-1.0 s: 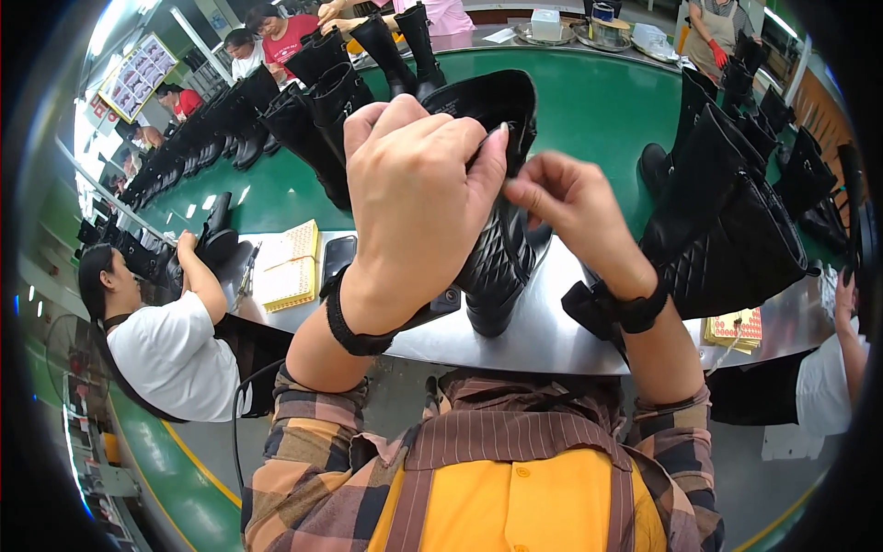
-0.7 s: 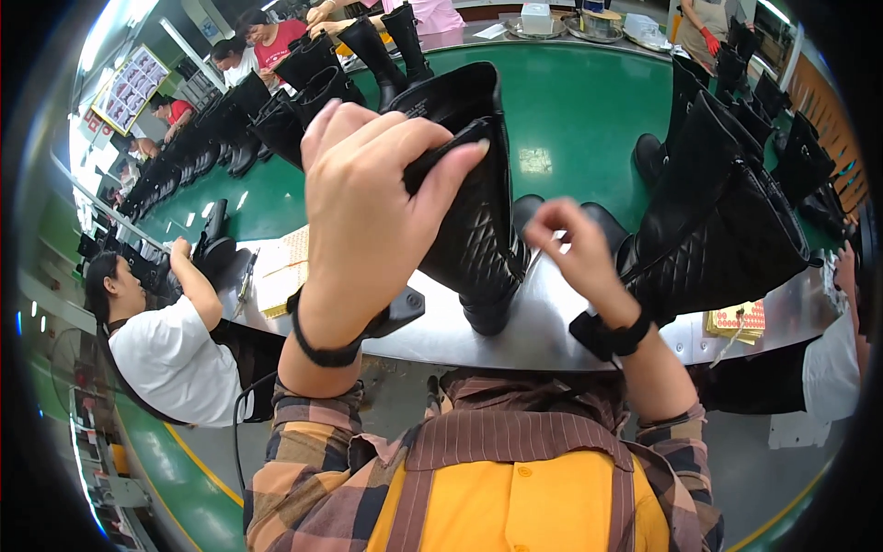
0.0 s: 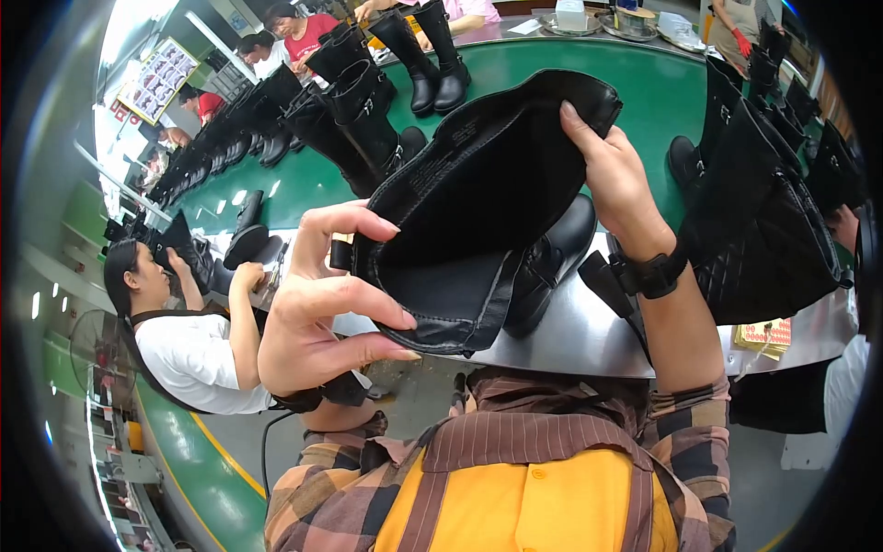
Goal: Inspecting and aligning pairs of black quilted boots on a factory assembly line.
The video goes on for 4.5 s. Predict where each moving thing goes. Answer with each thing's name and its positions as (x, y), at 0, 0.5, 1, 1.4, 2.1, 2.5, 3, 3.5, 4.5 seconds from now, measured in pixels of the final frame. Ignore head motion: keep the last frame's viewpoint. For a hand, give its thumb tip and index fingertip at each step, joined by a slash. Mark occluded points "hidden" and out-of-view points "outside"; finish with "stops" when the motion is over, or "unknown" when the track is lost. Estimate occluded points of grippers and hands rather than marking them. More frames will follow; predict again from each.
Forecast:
black quilted tall boot: (499, 221) (494, 228) (507, 210) (499, 203) (499, 203) (512, 200) (531, 202) stops
black quilted tall boot: (752, 228) (752, 228) (752, 228) (752, 228) (752, 228) (752, 228) (752, 228) (738, 236) (716, 241)
left hand: (401, 367)/(401, 325) (399, 363)/(399, 324) (483, 202)/(348, 144) (540, 303)/(518, 258) (544, 304)/(534, 282) (548, 307)/(539, 285) (520, 326)/(450, 322) (595, 326)/(558, 324) (688, 239)/(733, 198)
right hand: (565, 102)/(554, 129) (570, 113)/(560, 119) (573, 201)/(574, 132) (545, 265)/(555, 261) (569, 202)/(566, 236) (609, 143)/(597, 200) (783, 269)/(822, 229) (764, 293)/(851, 254) (649, 326)/(665, 295)

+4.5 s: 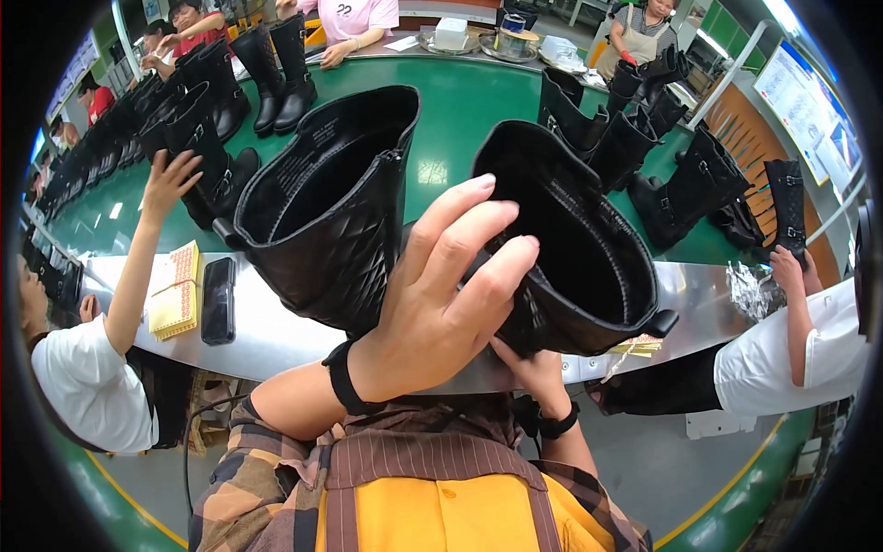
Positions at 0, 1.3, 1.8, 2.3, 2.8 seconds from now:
black quilted tall boot: (338, 228) (321, 268) (318, 274) (322, 282) (305, 272)
black quilted tall boot: (566, 255) (541, 282) (548, 288) (540, 293) (557, 291)
left hand: (503, 270)/(546, 230) (379, 307)/(397, 283) (378, 320)/(399, 297) (372, 323)/(400, 302) (378, 329)/(381, 298)
right hand: (492, 344)/(507, 313) (507, 327)/(475, 312) (499, 343)/(467, 328) (498, 346)/(460, 334) (485, 349)/(477, 324)

